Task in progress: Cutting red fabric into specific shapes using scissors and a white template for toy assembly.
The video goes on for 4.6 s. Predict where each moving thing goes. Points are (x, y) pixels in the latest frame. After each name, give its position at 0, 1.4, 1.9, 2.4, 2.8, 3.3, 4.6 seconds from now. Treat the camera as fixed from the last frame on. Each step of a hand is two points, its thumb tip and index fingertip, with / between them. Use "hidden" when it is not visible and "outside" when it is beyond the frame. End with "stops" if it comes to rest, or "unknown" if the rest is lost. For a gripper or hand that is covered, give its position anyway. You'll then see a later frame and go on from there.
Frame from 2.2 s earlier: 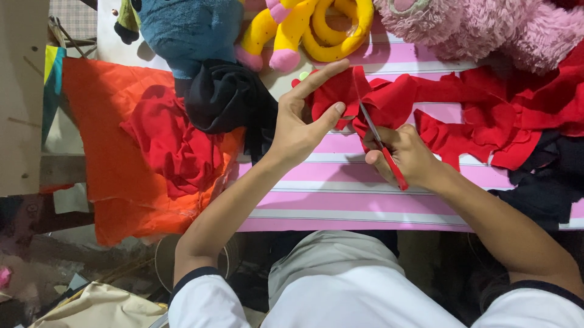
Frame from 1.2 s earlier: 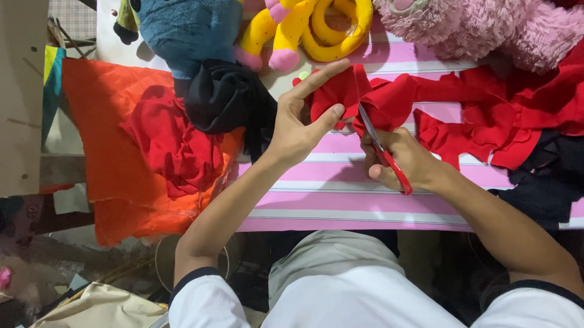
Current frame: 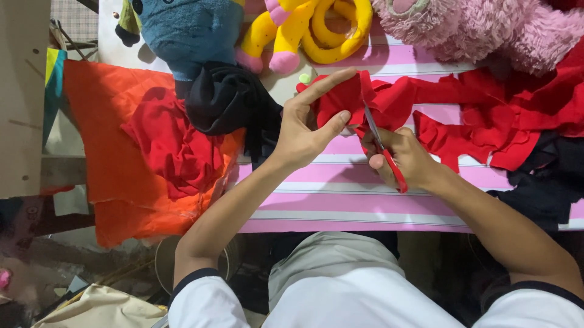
left hand: (350, 112)/(351, 67) (355, 119)/(356, 72) (355, 118)/(357, 70) (356, 120)/(358, 74) (357, 120)/(360, 73) (357, 119)/(359, 74) (353, 122)/(355, 79)
right hand: (373, 161)/(372, 157) (370, 178)/(369, 161) (369, 177)/(370, 159) (366, 184)/(370, 161) (364, 175)/(371, 156) (359, 174)/(373, 156) (366, 154)/(376, 167)

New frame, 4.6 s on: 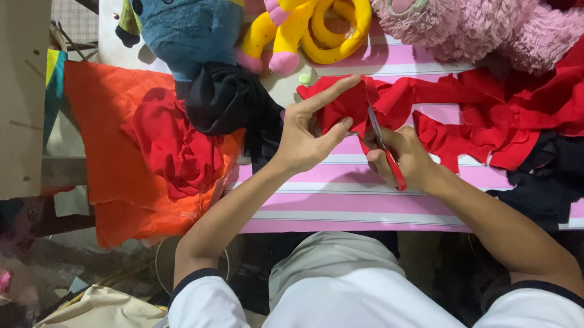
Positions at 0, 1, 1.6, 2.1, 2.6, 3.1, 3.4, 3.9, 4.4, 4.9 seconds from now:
left hand: (352, 122)/(354, 78) (354, 121)/(357, 76) (356, 123)/(361, 77) (358, 123)/(362, 77) (356, 123)/(361, 77) (356, 122)/(359, 77) (360, 124)/(364, 78) (357, 125)/(363, 81) (361, 129)/(368, 85) (362, 127)/(371, 83)
right hand: (366, 154)/(376, 166) (373, 179)/(371, 157) (373, 165)/(371, 155) (375, 156)/(374, 156) (375, 152)/(373, 158) (369, 174)/(370, 158) (368, 176)/(369, 158) (365, 174)/(369, 158) (365, 172)/(370, 158) (376, 159)/(375, 157)

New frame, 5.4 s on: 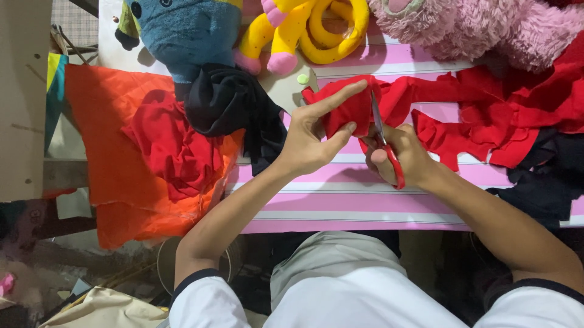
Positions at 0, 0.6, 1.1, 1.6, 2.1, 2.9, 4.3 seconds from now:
ragged red fabric piece: (361, 108) (362, 110) (365, 111) (366, 112) (364, 111) (365, 96) (358, 105)
left hand: (355, 125)/(361, 83) (357, 129)/(364, 87) (359, 131)/(368, 91) (363, 130)/(375, 92) (361, 127)/(370, 89) (358, 132)/(371, 101) (342, 114)/(359, 83)
right hand: (372, 158)/(371, 155) (372, 172)/(372, 162) (372, 164)/(371, 161) (372, 158)/(370, 159) (374, 157)/(372, 162) (372, 162)/(369, 159) (369, 156)/(358, 141)

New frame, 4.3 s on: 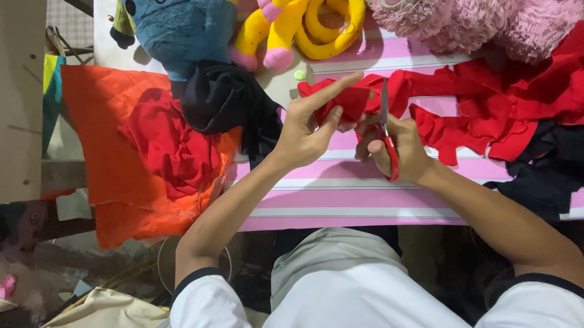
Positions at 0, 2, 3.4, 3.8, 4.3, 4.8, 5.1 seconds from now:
red-handled scissors: (386, 133) hidden (367, 138) (371, 145) (395, 94) (480, 88) (512, 106)
ragged red fabric piece: (354, 98) (338, 81) (366, 89) (367, 99) (357, 102) (345, 91) (338, 81)
left hand: (339, 108)/(354, 77) (294, 75)/(295, 58) (374, 142)/(381, 103) (368, 142)/(381, 122) (337, 109)/(353, 94) (316, 78)/(326, 59) (315, 85)/(314, 47)

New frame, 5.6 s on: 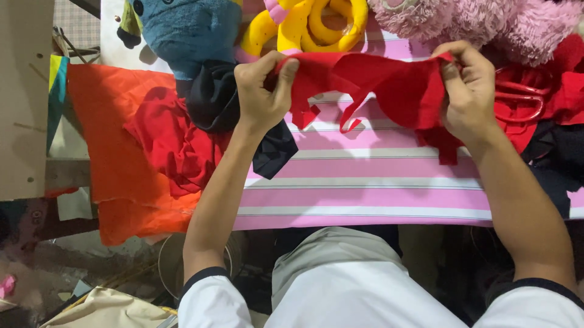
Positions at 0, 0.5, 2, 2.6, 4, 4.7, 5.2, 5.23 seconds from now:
ragged red fabric piece: (370, 80) (362, 99) (353, 84) (358, 123) (359, 113) stops
left hand: (293, 63)/(297, 56) (268, 46)/(289, 53) (360, 128)/(356, 122) (329, 93)/(331, 92) (296, 91)/(304, 76) (298, 103)/(275, 76) (288, 115)/(268, 93) (288, 115)/(269, 98)
right hand: (441, 59)/(433, 63) (437, 83)/(435, 70) (372, 117)/(376, 85) (380, 115)/(381, 105) (386, 104)/(390, 75) (386, 107)/(391, 75) (372, 138)/(389, 68) (372, 138)/(388, 68)

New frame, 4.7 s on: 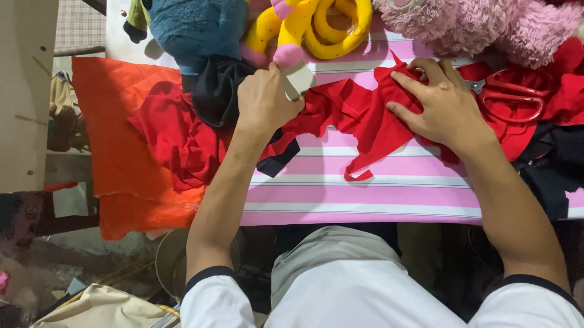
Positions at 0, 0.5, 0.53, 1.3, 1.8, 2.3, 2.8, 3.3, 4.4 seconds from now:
ragged red fabric piece: (360, 111) (360, 111) (360, 111) (360, 111) (369, 121) (350, 111) (344, 106) (344, 107) (370, 95)
white card template: (296, 83) (291, 88) (291, 89) (306, 61) (399, 75) (407, 77) (406, 76) (397, 75) (340, 102)
left hand: (302, 100)/(280, 73) (292, 112)/(273, 90) (292, 111)/(273, 94) (303, 78)/(308, 78) (369, 125)/(359, 102) (335, 119)/(324, 62) (317, 119)/(307, 56) (297, 90)/(314, 71) (331, 97)/(326, 105)
right hand: (390, 105)/(395, 74) (376, 135)/(393, 66) (376, 135)/(393, 67) (371, 131)/(383, 71) (422, 75)/(412, 70) (432, 67)/(437, 85) (429, 67)/(435, 86) (417, 74)/(424, 80) (387, 100)/(384, 90)

